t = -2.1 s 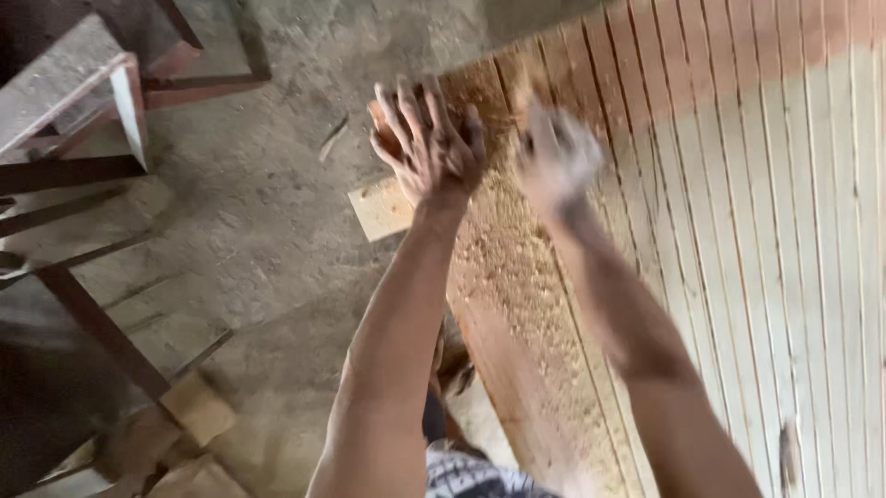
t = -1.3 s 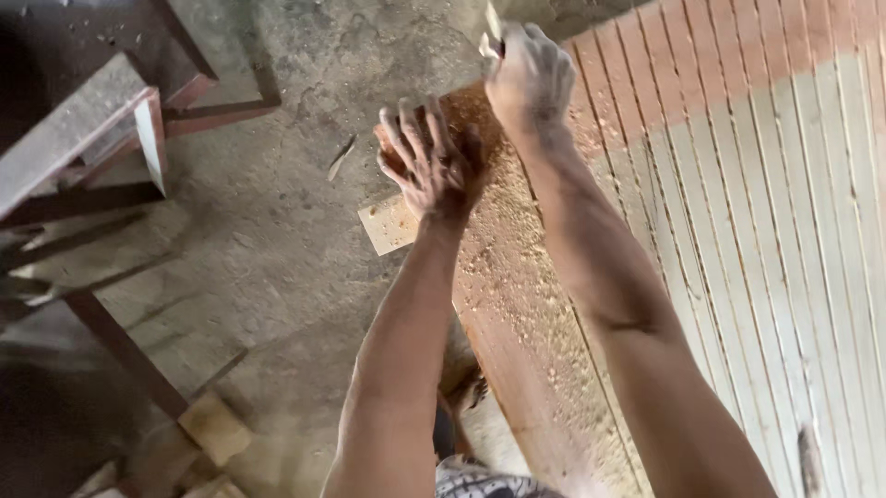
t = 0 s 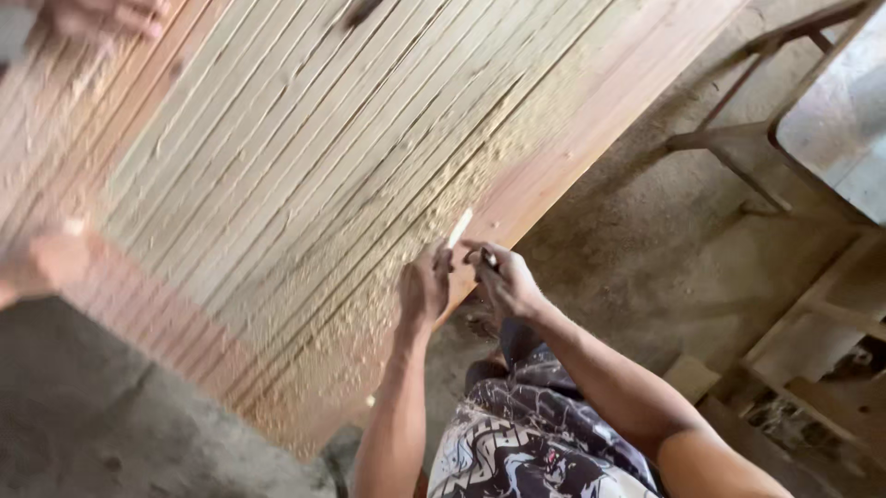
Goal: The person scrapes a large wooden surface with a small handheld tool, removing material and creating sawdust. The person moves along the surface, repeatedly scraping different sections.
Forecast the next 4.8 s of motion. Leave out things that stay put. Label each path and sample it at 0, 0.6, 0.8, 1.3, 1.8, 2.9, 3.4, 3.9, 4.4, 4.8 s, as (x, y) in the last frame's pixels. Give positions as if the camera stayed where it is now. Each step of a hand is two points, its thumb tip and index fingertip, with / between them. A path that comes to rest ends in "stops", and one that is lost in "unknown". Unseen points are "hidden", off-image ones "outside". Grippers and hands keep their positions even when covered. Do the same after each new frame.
thin pale wooden scraping stick: (458, 231) (442, 184) (454, 144) (562, 37) outside outside outside outside outside outside
small red hand tool: (487, 259) (684, 99) (682, 90) (669, 94) (671, 101) outside outside outside outside outside
left hand: (442, 249)/(447, 246) (430, 190)/(439, 169) (431, 177)/(441, 150) (546, 62)/(556, 33) outside outside outside outside outside outside
right hand: (478, 262)/(468, 247) (692, 92)/(687, 89) (680, 96)/(673, 95) (671, 94)/(666, 96) (685, 85)/(688, 81) outside outside outside outside outside

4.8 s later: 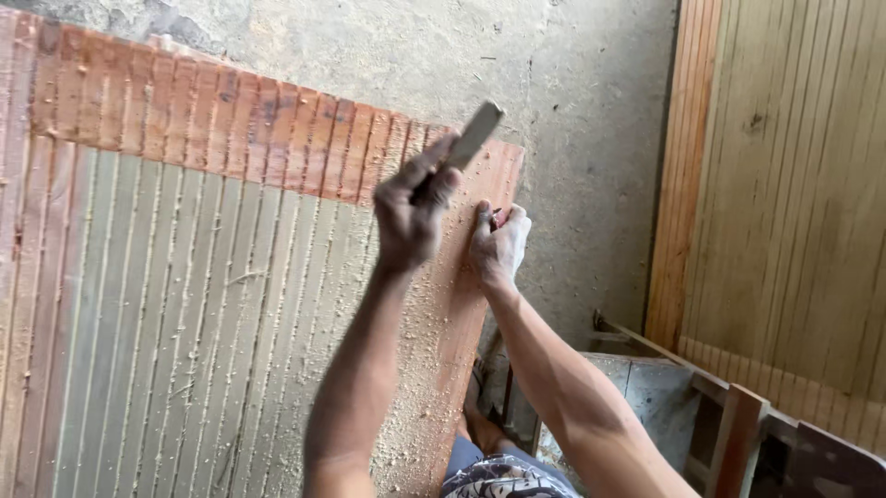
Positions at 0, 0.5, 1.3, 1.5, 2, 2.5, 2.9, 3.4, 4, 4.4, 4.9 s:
thin pale wooden scraping stick: (472, 138) (440, 288) (657, 26) (528, 53) (429, 91) (404, 106) (397, 128) (401, 109) (376, 267) (395, 174) (330, 435)
small red hand tool: (498, 217) hidden hidden hidden hidden hidden hidden hidden (387, 241) (359, 319) (325, 414)
left hand: (449, 178)/(449, 145) (423, 315)/(418, 281) (648, 62)/(631, 45) (536, 81)/(528, 74) (455, 117)/(456, 118) (477, 312)/(505, 322) (468, 312)/(493, 315) (472, 303)/(492, 301) (473, 304)/(499, 306) (474, 308)/(499, 307) (474, 315)/(492, 316)
right hand: (483, 202)/(499, 219) (484, 223)/(494, 214) (680, 4)/(668, 12) (582, 19)/(558, 6) (460, 80)/(426, 77) (414, 72)/(406, 88) (410, 94)/(400, 101) (407, 99)/(399, 108) (372, 227)/(379, 221) (388, 163)/(391, 170) (323, 404)/(330, 411)

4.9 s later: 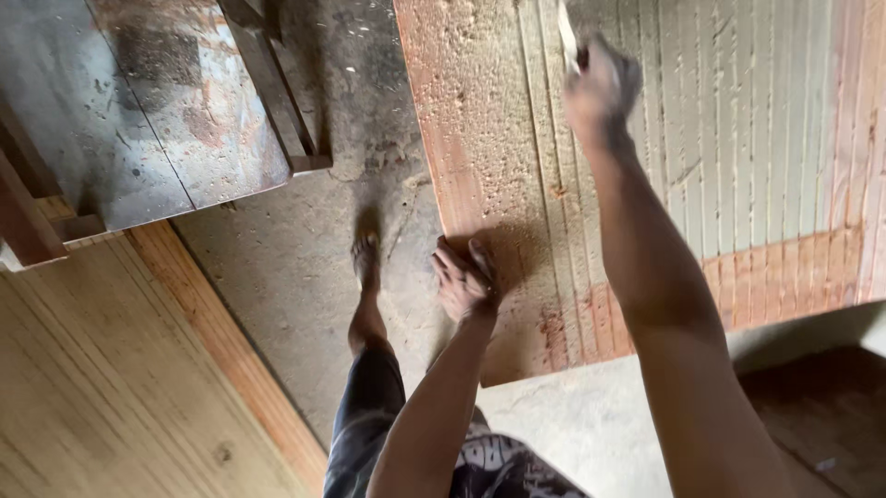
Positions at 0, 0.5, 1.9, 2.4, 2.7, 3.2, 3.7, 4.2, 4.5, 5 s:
thin pale wooden scraping stick: (566, 33) outside outside outside outside outside outside outside outside outside
small red hand tool: (580, 59) (563, 6) outside outside outside outside outside outside outside outside
left hand: (472, 244)/(439, 240) (324, 205)/(299, 172) outside outside outside outside outside outside outside outside
right hand: (584, 69)/(577, 67) (567, 20)/(560, 3) outside outside outside outside outside outside outside outside

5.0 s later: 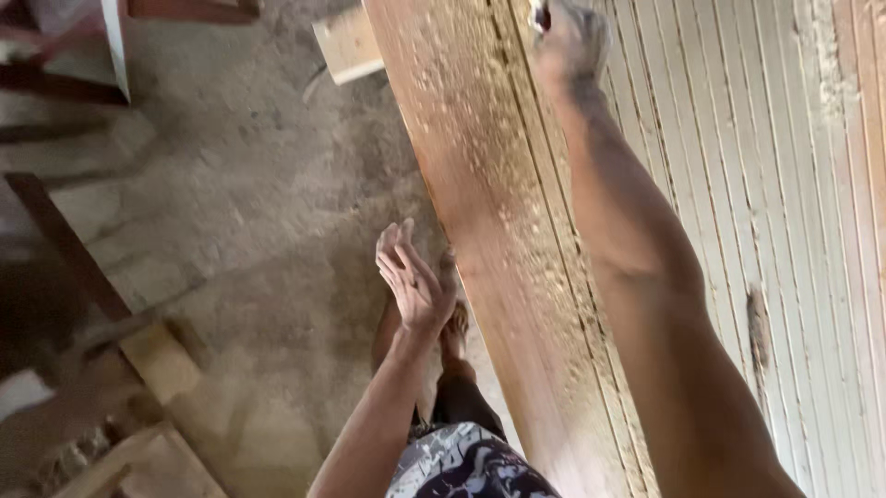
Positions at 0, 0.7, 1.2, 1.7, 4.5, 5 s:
thin pale wooden scraping stick: (584, 230) outside (475, 101) outside outside outside
left hand: (455, 251)/(407, 221) (443, 39)/(407, 7) (478, 83)/(449, 38) outside outside outside
right hand: (546, 21)/(545, 29) outside (470, 129)/(470, 127) (472, 61)/(473, 68) unknown

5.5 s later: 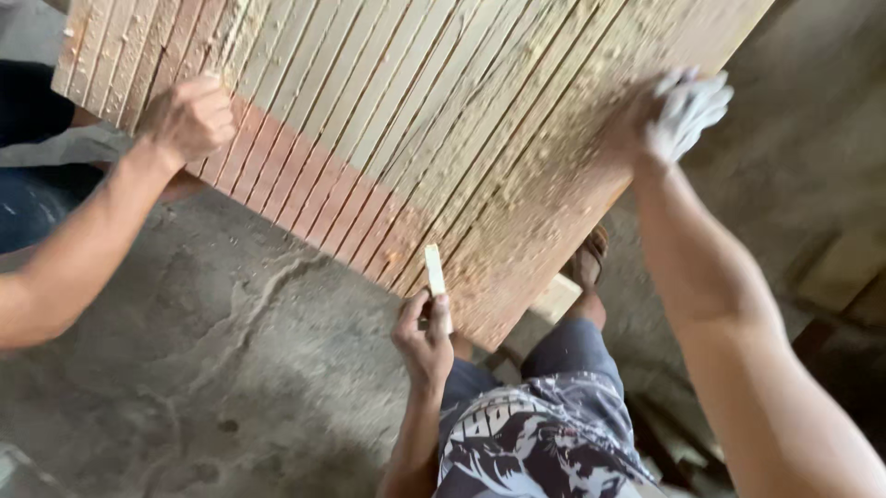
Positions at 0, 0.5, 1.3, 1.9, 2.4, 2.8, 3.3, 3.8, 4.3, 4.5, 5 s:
thin pale wooden scraping stick: (435, 274) (643, 207) (560, 21) (544, 28) (531, 44) (562, 4) (533, 62) (472, 136) (449, 181) (486, 148) (474, 149)
small red hand tool: hidden (773, 193) outside outside outside outside (578, 8) (504, 93) (479, 142) (521, 109) (508, 108)
left hand: (439, 295)/(436, 290) (619, 190)/(632, 199) (558, 239)/(545, 262) (521, 246)/(539, 282) (525, 244)/(552, 286) (525, 241)/(543, 278) (525, 241)/(544, 278) (527, 244)/(545, 283) (528, 249)/(542, 286) (526, 245)/(539, 285) (533, 241)/(545, 279)
right hand: (683, 69)/(725, 73) (746, 173)/(736, 152) outside outside (546, 6)/(537, 19) outside/(560, 5) (533, 51)/(524, 65) (493, 99)/(485, 112) (473, 137)/(466, 147) (479, 146)/(468, 158) (478, 131)/(473, 142)

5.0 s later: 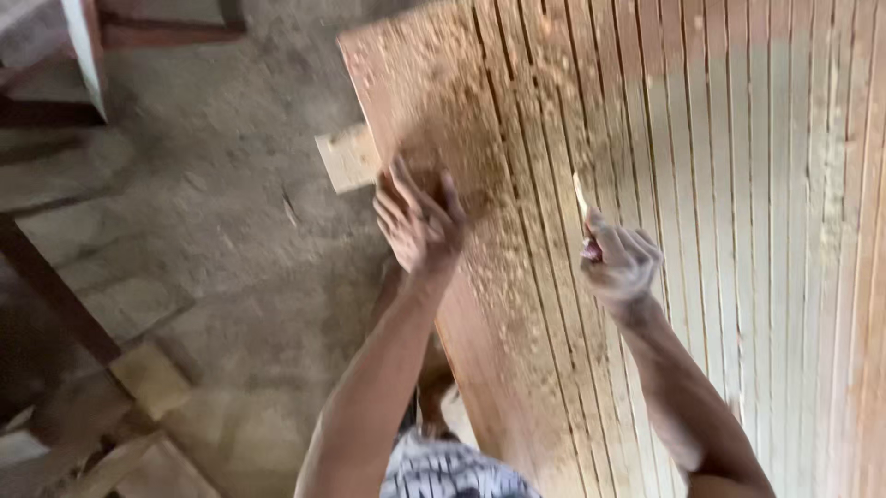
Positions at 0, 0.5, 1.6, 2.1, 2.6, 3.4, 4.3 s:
thin pale wooden scraping stick: (580, 196) (568, 57) (548, 286) (475, 377) (546, 287) (582, 44) (632, 366)
small red hand tool: (590, 250) (575, 119) (542, 333) hidden hidden hidden hidden
left hand: (444, 182)/(390, 163) (447, 174)/(390, 154) (447, 222)/(418, 166) (448, 360)/(457, 351) (522, 281)/(531, 275) outside/(590, 17) (613, 343)/(634, 354)
right hand: (594, 212)/(586, 200) (587, 106)/(569, 101) (531, 321)/(555, 302) (431, 417)/(478, 400) (488, 460)/(493, 460) (487, 441)/(484, 456) (509, 461)/(503, 483)

